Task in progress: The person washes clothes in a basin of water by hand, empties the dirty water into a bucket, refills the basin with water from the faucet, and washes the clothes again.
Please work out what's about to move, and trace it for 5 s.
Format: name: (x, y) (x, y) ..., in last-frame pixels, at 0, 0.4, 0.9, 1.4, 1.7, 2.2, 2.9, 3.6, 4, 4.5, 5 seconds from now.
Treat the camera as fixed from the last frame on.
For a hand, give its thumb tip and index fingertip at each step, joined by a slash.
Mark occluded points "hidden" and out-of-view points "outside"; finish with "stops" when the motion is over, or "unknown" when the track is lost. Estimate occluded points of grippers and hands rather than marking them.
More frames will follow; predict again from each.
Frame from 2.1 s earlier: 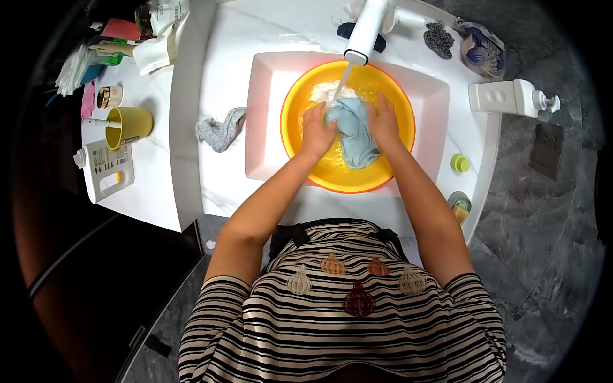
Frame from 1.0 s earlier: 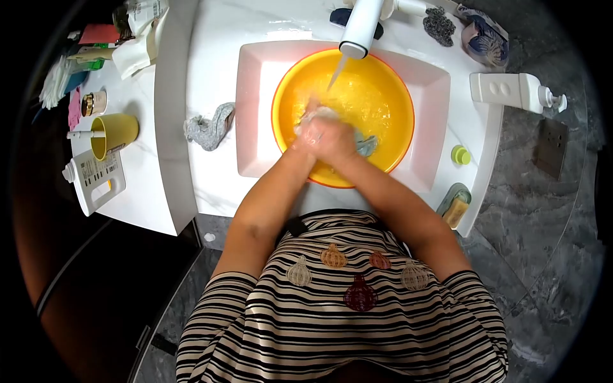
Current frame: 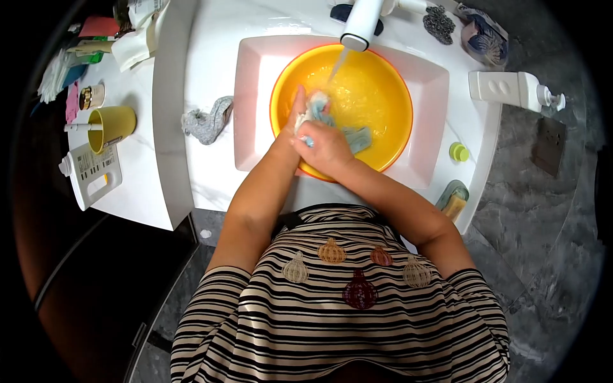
light blue garment with white trim: (326, 121) (340, 121) (331, 124) (337, 127) (324, 104) (321, 109) (337, 107) (310, 120) (334, 126) (335, 103) (312, 114)
left hand: (302, 87)/(322, 93) (308, 87)/(327, 89) (312, 84)/(324, 87) (327, 94)/(345, 98) (293, 93)/(311, 90) (295, 87)/(323, 95) (315, 93)/(326, 94) (299, 84)/(325, 96) (324, 95)/(341, 99) (326, 110)/(312, 89) (307, 95)/(325, 96)
right hand: (298, 141)/(306, 135) (353, 78)/(352, 82) (332, 114)/(331, 102) (337, 89)/(341, 94) (342, 106)/(353, 86) (326, 134)/(318, 128) (353, 89)/(357, 85) (302, 160)/(305, 158) (340, 89)/(345, 94) (354, 116)/(352, 100) (302, 142)/(306, 135)

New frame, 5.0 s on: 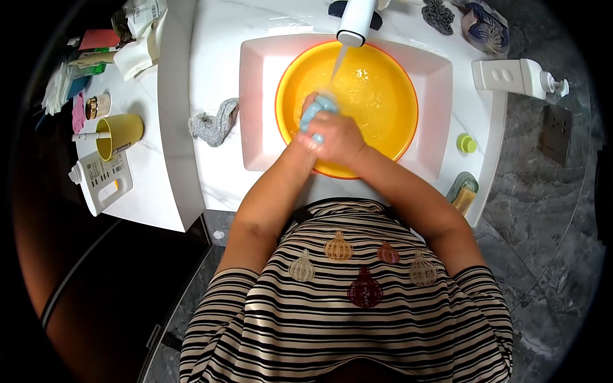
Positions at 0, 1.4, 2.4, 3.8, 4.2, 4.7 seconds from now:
light blue garment with white trim: (317, 112) (342, 106) (345, 94) (339, 90) (340, 104) (321, 109)
left hand: (311, 93)/(329, 93) (318, 97)/(305, 87) (318, 90)/(319, 88) (325, 94)/(310, 89) (327, 87)/(325, 90) (320, 89)/(332, 95)
right hand: (307, 140)/(311, 133) (366, 104)/(368, 91) (367, 93)/(374, 81) (359, 101)/(366, 80) (347, 110)/(343, 100) (310, 119)/(319, 116)

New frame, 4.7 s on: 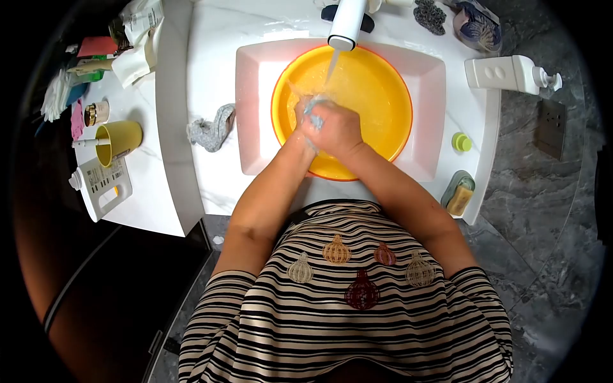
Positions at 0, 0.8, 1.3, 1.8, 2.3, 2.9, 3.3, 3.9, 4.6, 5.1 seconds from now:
light blue garment with white trim: (316, 113) (334, 140) (341, 117) (334, 118) (335, 131) (335, 127) (323, 112) (334, 121) (338, 136) (333, 140)
left hand: (315, 93)/(326, 99) (316, 116)/(337, 133) (328, 121)/(320, 118) (316, 87)/(322, 90) (328, 100)/(345, 101) (323, 110)/(315, 101) (313, 89)/(335, 92) (319, 107)/(312, 99) (334, 95)/(343, 108) (340, 127)/(345, 131)
right hand: (305, 123)/(314, 120) (333, 116)/(332, 109) (366, 108)/(374, 96) (342, 102)/(342, 94) (326, 101)/(333, 100) (348, 110)/(350, 96) (302, 141)/(302, 134) (347, 114)/(349, 101) (348, 97)/(349, 103) (324, 146)/(332, 113)

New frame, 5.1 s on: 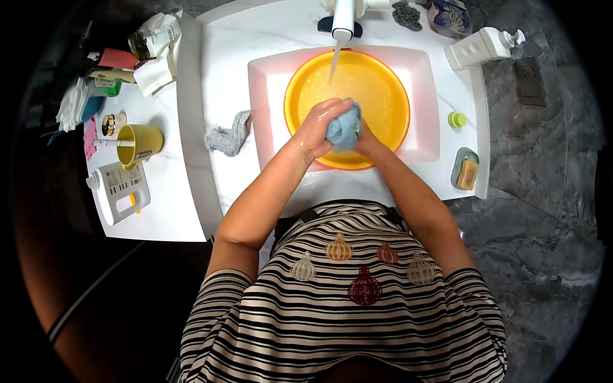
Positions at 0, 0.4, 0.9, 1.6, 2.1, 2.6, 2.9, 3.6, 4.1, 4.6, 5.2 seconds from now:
light blue garment with white trim: (344, 127) (342, 107) (357, 115) (343, 110) (336, 125) (340, 107) (344, 116) (344, 116) (345, 112) (331, 108) (340, 104)
left hand: (350, 102)/(355, 108) (330, 116)/(326, 99) (333, 125)/(328, 121) (316, 94)/(332, 98) (330, 94)/(343, 100) (334, 104)/(317, 92) (322, 88)/(341, 98) (325, 93)/(341, 96) (328, 123)/(322, 106) (319, 94)/(344, 102) (326, 94)/(314, 88)
right hand: (335, 140)/(338, 111) (361, 121)/(363, 100) outside (352, 110)/(350, 99) (329, 104)/(335, 103) (356, 116)/(360, 98) (346, 113)/(346, 103) (348, 93)/(356, 99) (363, 122)/(360, 109) (312, 141)/(316, 139) (363, 103)/(368, 92)

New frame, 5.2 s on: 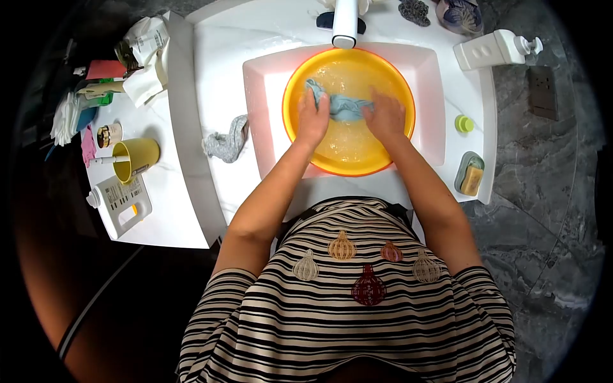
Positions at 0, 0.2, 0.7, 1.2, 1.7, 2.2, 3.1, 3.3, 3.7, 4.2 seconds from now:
light blue garment with white trim: (342, 106) (338, 114) (321, 118) (345, 124) (334, 115) (328, 112) (331, 116) (340, 119) (346, 115) (332, 122)
left hand: (326, 98)/(314, 90) (333, 121)/(325, 102) (305, 89)/(326, 92) (330, 98)/(351, 102) (304, 98)/(321, 97) (317, 102)/(337, 106) (323, 110)/(327, 100) (312, 106)/(311, 98) (330, 125)/(328, 109) (321, 91)/(343, 96)
right hand: (367, 106)/(371, 94) (362, 126)/(358, 110) (325, 149)/(314, 143) (349, 90)/(354, 92) (352, 125)/(351, 119) (312, 146)/(314, 145) (352, 115)/(353, 105) (366, 106)/(361, 103) (360, 120)/(365, 106) (324, 149)/(322, 140)

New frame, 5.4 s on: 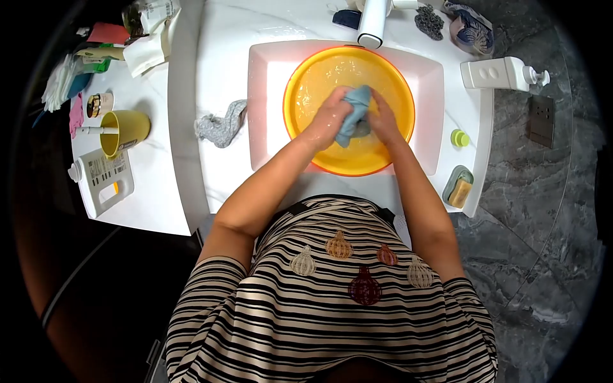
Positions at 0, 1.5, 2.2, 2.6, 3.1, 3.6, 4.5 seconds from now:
light blue garment with white trim: (354, 113) (332, 112) (347, 109) (348, 107) (332, 102) (344, 110) (334, 104)
left hand: (349, 107)/(358, 95) (330, 84)/(346, 93) (332, 93)/(333, 92) (344, 101)/(329, 91) (331, 97)/(346, 100) (342, 102)/(349, 108) (330, 115)/(333, 110)
right hand: (368, 110)/(371, 92) (326, 138)/(322, 126) (364, 99)/(373, 91) (364, 119)/(366, 105) (316, 123)/(321, 119) (365, 94)/(367, 96) (356, 116)/(363, 97)

